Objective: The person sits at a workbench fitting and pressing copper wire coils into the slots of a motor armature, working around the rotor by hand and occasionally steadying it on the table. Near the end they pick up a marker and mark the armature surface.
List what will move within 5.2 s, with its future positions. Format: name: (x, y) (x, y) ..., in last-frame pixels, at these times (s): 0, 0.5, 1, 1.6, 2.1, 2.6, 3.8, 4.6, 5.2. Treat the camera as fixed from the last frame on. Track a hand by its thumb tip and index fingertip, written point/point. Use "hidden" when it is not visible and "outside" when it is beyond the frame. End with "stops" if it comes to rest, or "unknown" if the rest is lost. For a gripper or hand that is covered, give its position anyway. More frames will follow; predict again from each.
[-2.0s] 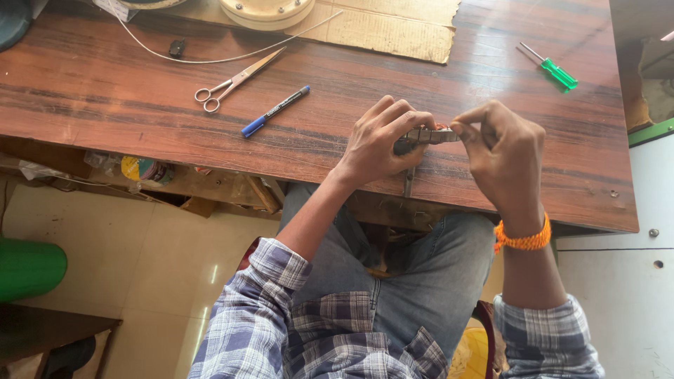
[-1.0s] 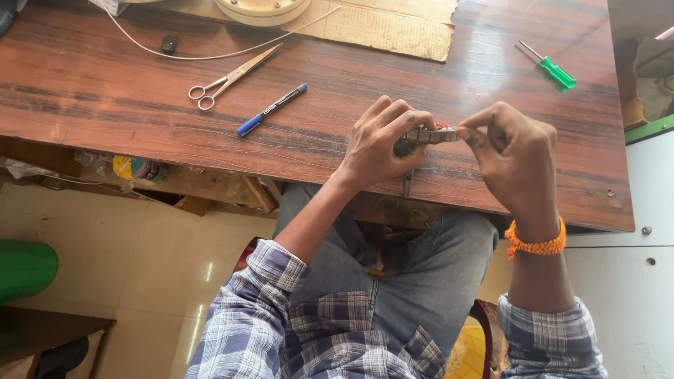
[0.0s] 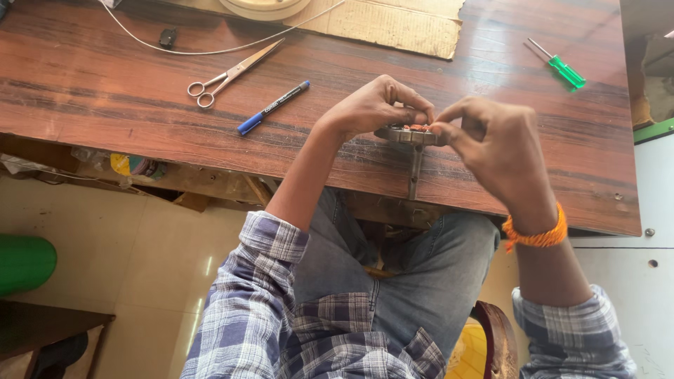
left hand: (422, 120)/(433, 117) (429, 122)/(442, 119) (432, 151)/(439, 123) (427, 152)/(432, 125) (429, 151)/(433, 124) (429, 152)/(432, 126) (426, 129)/(436, 125) (450, 117)/(425, 124) (421, 153)/(437, 126)
right hand: (437, 124)/(439, 118) (423, 170)/(416, 166) (452, 173)/(457, 172) (471, 125)/(475, 129) (476, 119)/(483, 122) (479, 127)/(488, 129) (432, 136)/(440, 128) (422, 180)/(419, 176) (449, 174)/(448, 167)

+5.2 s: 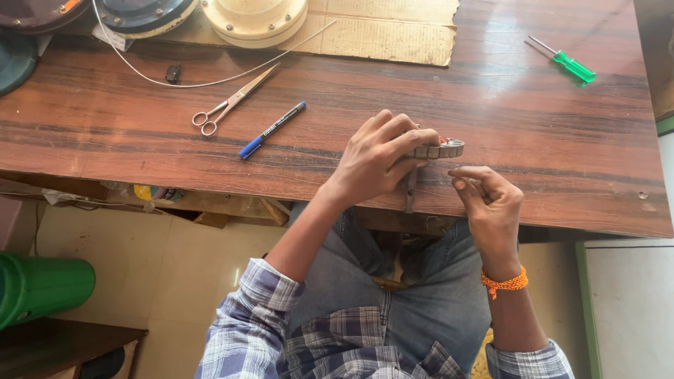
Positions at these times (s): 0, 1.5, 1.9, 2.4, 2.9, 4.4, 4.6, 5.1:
left hand: (422, 163)/(435, 135) (425, 157)/(431, 136) (429, 158)/(433, 138) (436, 158)/(422, 94) (420, 131)/(431, 124) (424, 163)/(432, 134) (424, 161)/(432, 135) (446, 123)/(447, 114)
right hand: (455, 181)/(453, 174) (462, 141)/(464, 138) (459, 150)/(466, 147) (441, 102)/(450, 101) (430, 122)/(435, 117) (456, 163)/(463, 160) (455, 146)/(462, 142) (438, 111)/(443, 105)

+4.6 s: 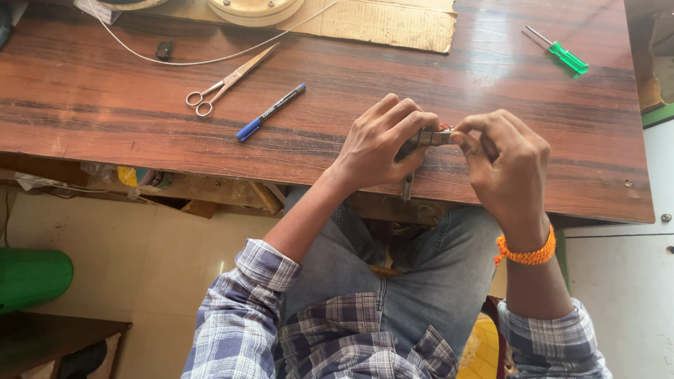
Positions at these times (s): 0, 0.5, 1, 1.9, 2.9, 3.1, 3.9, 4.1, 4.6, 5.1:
motor armature with copper coils and shaft: (424, 137) (424, 138) (413, 139) (418, 147) (421, 122) (422, 124) (426, 126) (425, 127) (426, 125) (417, 127)
left hand: (423, 148)/(432, 122) (446, 110)/(445, 101) (412, 127)/(425, 123) (416, 134)/(420, 134) (416, 134)/(421, 106) (418, 136)/(423, 106) (422, 138)/(428, 110) (420, 137)/(427, 109) (424, 115)/(425, 88) (425, 110)/(433, 110)
right hand: (456, 132)/(463, 128) (438, 97)/(443, 92) (434, 142)/(436, 132) (428, 179)/(421, 167) (438, 159)/(439, 149) (448, 161)/(450, 154) (462, 110)/(464, 111) (461, 121)/(465, 122) (425, 81)/(435, 76) (432, 87)/(434, 82)

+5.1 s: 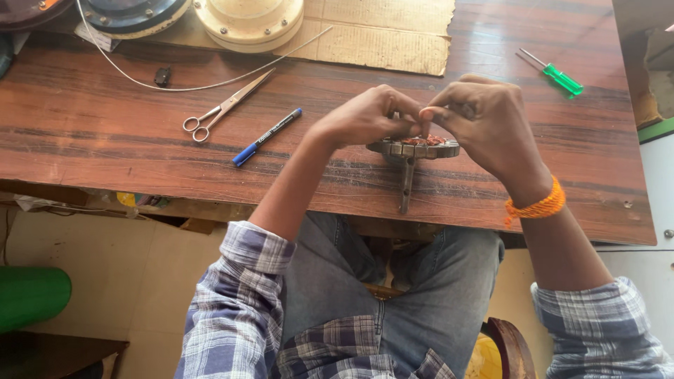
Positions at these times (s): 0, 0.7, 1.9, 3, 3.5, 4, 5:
left hand: (421, 132)/(429, 132) (405, 135)/(420, 130) (410, 154)/(430, 135) (403, 163)/(410, 135) (414, 160)/(419, 130) (423, 163)/(420, 132) (407, 136)/(422, 129)
right hand: (427, 111)/(429, 106) (445, 135)/(432, 126) (383, 192)/(380, 186) (431, 191)/(428, 183) (451, 149)/(452, 144) (420, 109)/(426, 106) (435, 136)/(432, 128)

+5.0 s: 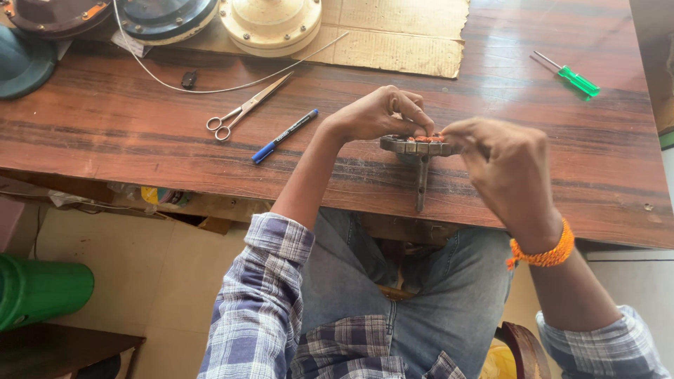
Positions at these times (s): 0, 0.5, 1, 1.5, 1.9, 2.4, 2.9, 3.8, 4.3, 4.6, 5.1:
motor armature with copper coils and shaft: (421, 145) (426, 144) (434, 148) (434, 150) (434, 149) (435, 148) (437, 147) (425, 146) (439, 146) stops
left hand: (421, 137)/(436, 130) (421, 136)/(434, 130) (432, 163)/(441, 137) (433, 164)/(443, 136) (435, 161)/(442, 137) (435, 159)/(441, 136) (443, 161)/(438, 133) (422, 134)/(438, 130) (437, 159)/(445, 134) (434, 159)/(442, 133) (439, 156)/(445, 133)
right hand: (448, 135)/(445, 127) (434, 189)/(420, 175) (478, 167)/(480, 164) (460, 122)/(461, 119) (465, 131)/(469, 129) (473, 132)/(479, 131) (448, 100)/(452, 98) (431, 162)/(437, 159) (473, 179)/(472, 179) (491, 160)/(499, 162) (464, 108)/(477, 110)

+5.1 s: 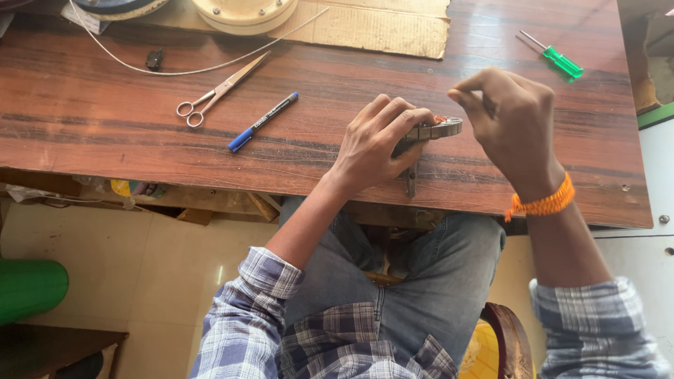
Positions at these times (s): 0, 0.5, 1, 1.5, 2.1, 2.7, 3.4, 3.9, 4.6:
motor armature with copper coils and shaft: (424, 132) (417, 133) (410, 132) (424, 131) (423, 132) (423, 133) (424, 133) (424, 133) (410, 135)
left hand: (425, 141)/(431, 117) (431, 109)/(435, 108) (413, 120)/(430, 113) (425, 146)/(433, 116) (420, 146)/(429, 116) (431, 141)/(430, 121) (430, 146)/(431, 120) (436, 148)/(431, 118) (416, 121)/(428, 114)
right hand: (450, 90)/(464, 93) (421, 89)/(435, 84) (420, 145)/(425, 138) (449, 162)/(449, 161) (474, 169)/(466, 157) (478, 149)/(477, 144) (466, 135)/(469, 131) (431, 80)/(442, 76) (429, 130)/(434, 120)

